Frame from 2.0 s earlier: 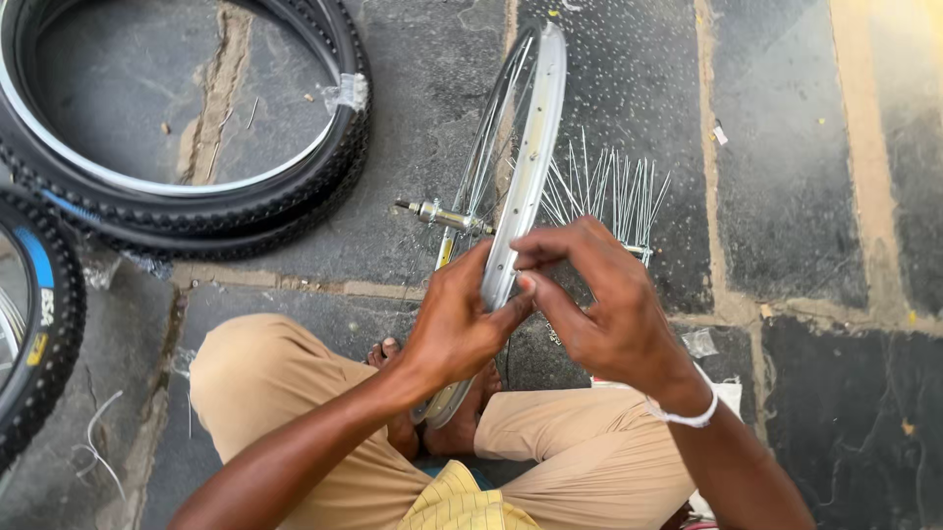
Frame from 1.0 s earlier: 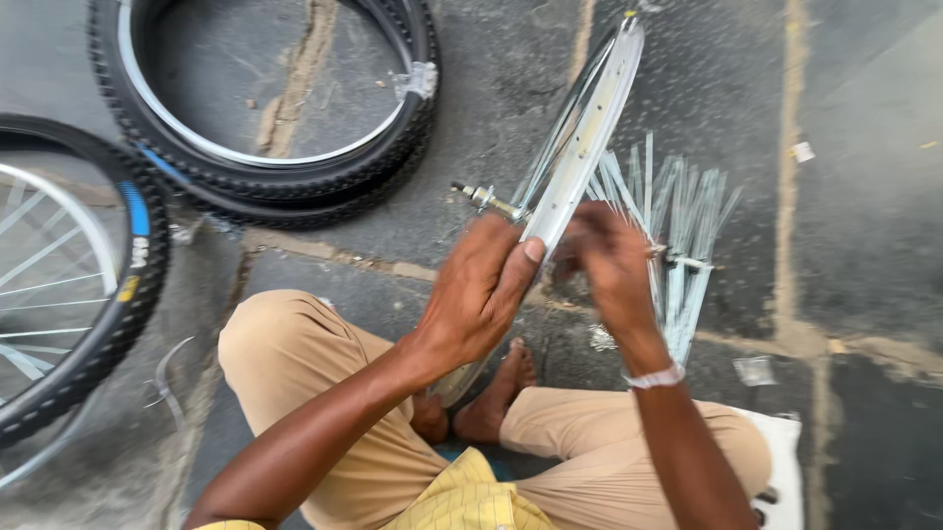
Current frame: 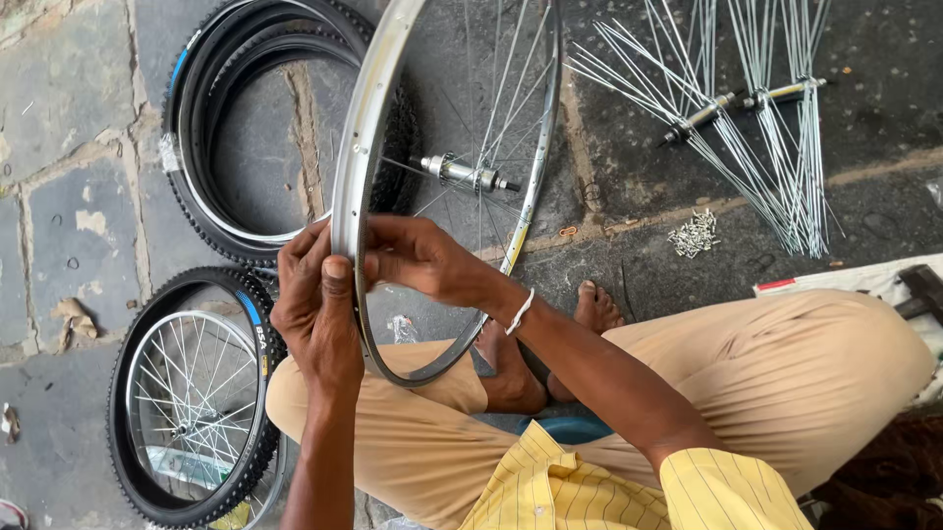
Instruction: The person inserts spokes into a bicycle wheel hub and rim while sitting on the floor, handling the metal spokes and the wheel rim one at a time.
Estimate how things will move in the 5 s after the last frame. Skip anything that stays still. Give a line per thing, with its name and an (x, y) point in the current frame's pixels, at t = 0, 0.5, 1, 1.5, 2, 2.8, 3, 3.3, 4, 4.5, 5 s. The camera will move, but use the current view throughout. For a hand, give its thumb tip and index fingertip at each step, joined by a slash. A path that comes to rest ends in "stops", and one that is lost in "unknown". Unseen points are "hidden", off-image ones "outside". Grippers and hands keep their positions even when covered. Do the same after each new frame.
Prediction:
silver bicycle wheel rim with hub and spokes: (449, 169) (444, 171) (448, 161) (464, 180) (476, 164) (474, 157) (470, 141) (477, 143) (458, 129) (453, 126) (433, 160)
left hand: (341, 262)/(338, 223) (336, 265)/(335, 226) (340, 285)/(330, 247) (468, 327)/(401, 241) (486, 305)/(423, 242) (474, 278)/(413, 224) (481, 263)/(409, 203) (487, 249)/(418, 185) (458, 205)/(388, 146) (451, 200)/(381, 142) (415, 230)/(350, 180)
right hand: (371, 276)/(345, 248) (364, 262)/(335, 245) (419, 241)/(427, 218) (460, 270)/(451, 244) (472, 225)/(481, 214) (353, 101)/(356, 108) (428, 180)/(439, 165) (480, 184)/(495, 181) (474, 177)/(480, 173) (465, 193)/(473, 169) (377, 192)/(380, 167)

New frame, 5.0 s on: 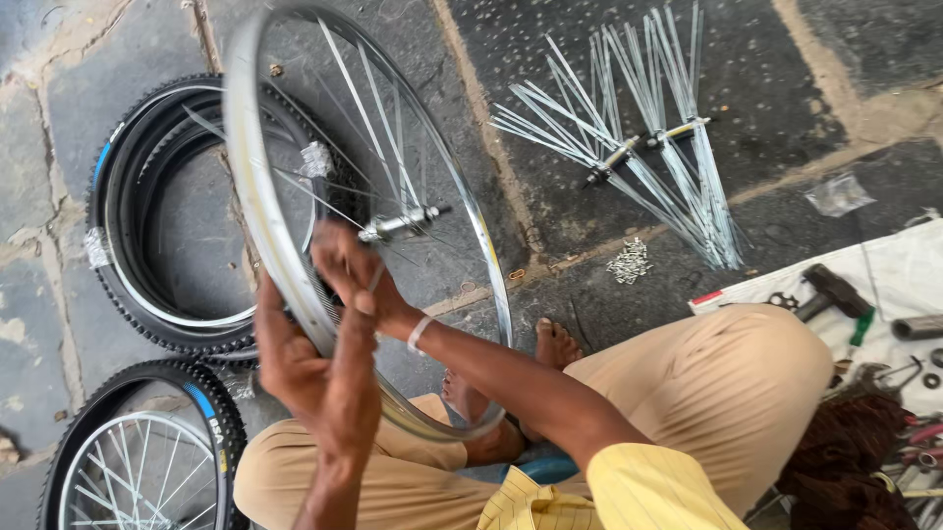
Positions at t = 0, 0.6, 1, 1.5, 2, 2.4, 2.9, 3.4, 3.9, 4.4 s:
silver bicycle wheel rim with hub and spokes: (371, 221) (388, 228) (387, 229) (387, 235) (387, 229) (383, 228) (388, 228) (378, 248) (370, 218) (382, 184)
left hand: (356, 292)/(286, 253) (373, 283)/(299, 241) (377, 293)/(305, 249) (373, 298)/(291, 254) (380, 304)/(306, 259) (382, 303)/(301, 256) (388, 302)/(317, 252) (402, 341)/(371, 294) (397, 352)/(361, 319) (416, 343)/(386, 298)
right hand: (322, 256)/(323, 232) (377, 289)/(379, 265) (438, 247)/(453, 253) (460, 258)/(467, 261) (465, 259)/(456, 248) (459, 263)/(471, 252) (476, 283)/(483, 236) (438, 278)/(430, 252) (641, 251)/(655, 241) (621, 227)/(639, 213)

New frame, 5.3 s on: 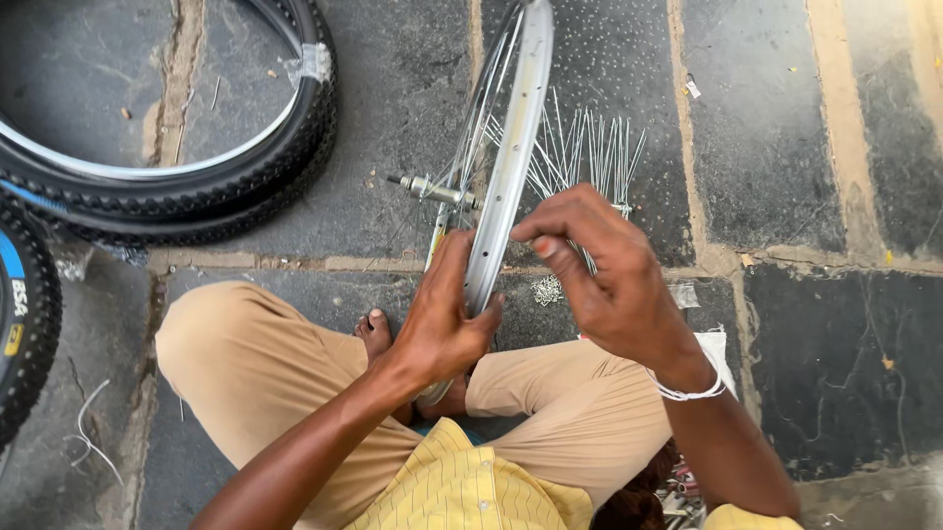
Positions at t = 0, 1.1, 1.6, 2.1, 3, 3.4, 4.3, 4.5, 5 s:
silver bicycle wheel rim with hub and spokes: (489, 194) (474, 186) (463, 206) (480, 214) (452, 242) (492, 196) (506, 207) stops
left hand: (498, 301)/(481, 232) (458, 235)/(456, 261) (418, 227)/(425, 220) (458, 247)/(458, 210) (402, 260)/(393, 282) (411, 265)/(411, 295) (455, 258)/(453, 238) (457, 258)/(464, 238) (455, 260)/(452, 243)
right hand: (534, 241)/(521, 233) (462, 224)/(440, 222) (430, 233)/(401, 250) (454, 240)/(424, 240) (460, 249)/(456, 250) (524, 240)/(521, 239) (458, 235)/(448, 260) stops

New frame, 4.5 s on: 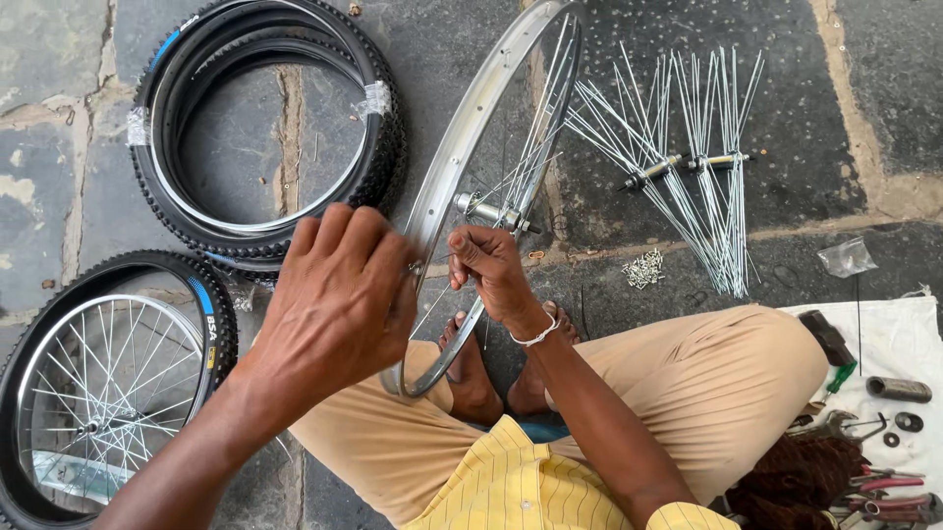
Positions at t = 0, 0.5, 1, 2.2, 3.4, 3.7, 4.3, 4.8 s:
silver bicycle wheel rim with hub and spokes: (483, 199) (483, 196) (480, 195) (444, 146) (433, 201) (428, 201) (408, 180) (407, 207)
left hand: (400, 274)/(406, 252) (402, 276)/(399, 259) (402, 323)/(370, 243) (466, 270)/(440, 249) (488, 280)/(468, 242) (478, 268)/(462, 244) (373, 280)/(373, 244) (331, 280)/(333, 232)
right hand: (458, 239)/(453, 261) (459, 237)/(453, 257) (461, 229)/(454, 249) (630, 268)/(641, 263) (454, 262)/(440, 232) (436, 264)/(439, 252) (420, 269)/(396, 266) (373, 256)/(349, 263)

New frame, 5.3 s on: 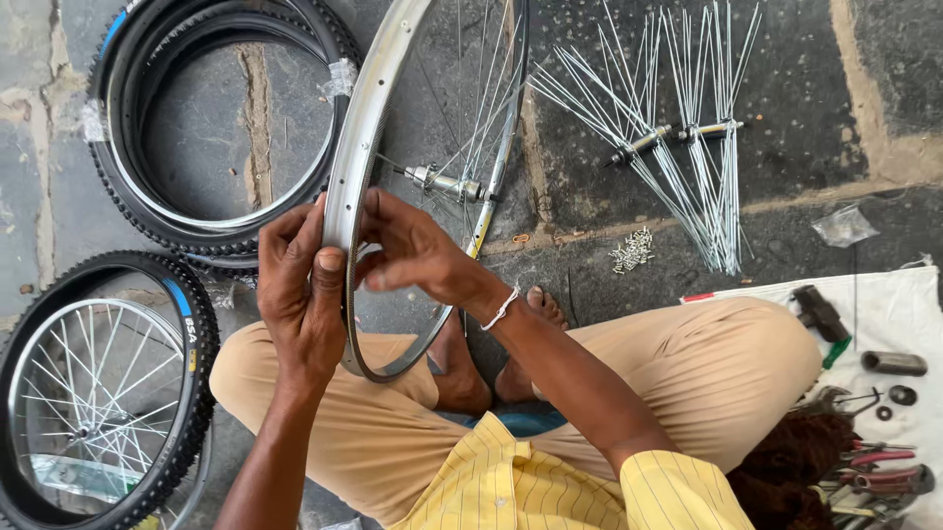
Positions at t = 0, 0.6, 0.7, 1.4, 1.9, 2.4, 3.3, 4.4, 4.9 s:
silver bicycle wheel rim with hub and spokes: (430, 174) (435, 177) (433, 175) (446, 148) (488, 138) (488, 146) (503, 146) (508, 136) (478, 114)
left hand: (336, 254)/(324, 200) (329, 251)/(320, 202) (329, 251)/(320, 199) (383, 168)/(413, 180) (446, 9)/(477, 58) (462, 55)/(495, 95) (521, 270)/(475, 224) (535, 281)/(491, 239) (511, 265)/(462, 229)
right hand: (379, 274)/(347, 223) (359, 250)/(337, 236) (351, 244)/(319, 232) (512, 228)/(515, 216) (513, 205)/(514, 200) (448, 161)/(434, 178) (489, 241)/(516, 199) (537, 176)/(544, 178) (512, 152)/(517, 161)

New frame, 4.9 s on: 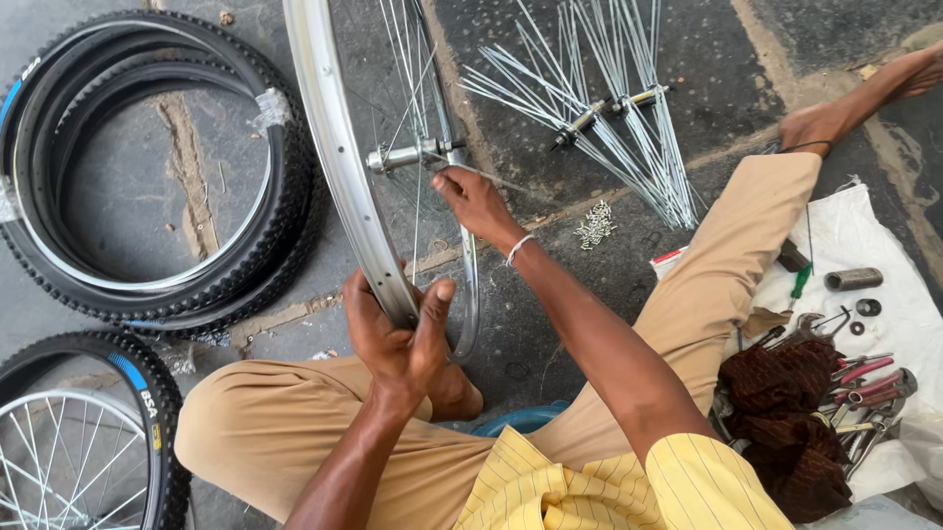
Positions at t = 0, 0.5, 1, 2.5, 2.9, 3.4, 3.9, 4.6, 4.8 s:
silver bicycle wheel rim with hub and spokes: (390, 155) (401, 159) (438, 153) (443, 139) (463, 130) (457, 133) (387, 138) (397, 136) (421, 132)
left hand: (448, 289)/(393, 265) (442, 278)/(393, 256) (485, 286)/(436, 264) (449, 274)/(394, 210) (482, 254)/(440, 181) (435, 221)/(411, 165) (423, 238)/(379, 205) (450, 255)/(423, 191) (466, 258)/(438, 198)
right hand: (434, 185)/(441, 193) (452, 181)/(459, 189) (473, 199)/(477, 197) (465, 185)/(461, 176) (446, 171)/(445, 160) (514, 153)/(524, 126) (599, 237)/(615, 221) (603, 205)/(599, 207) (565, 125)/(550, 123)

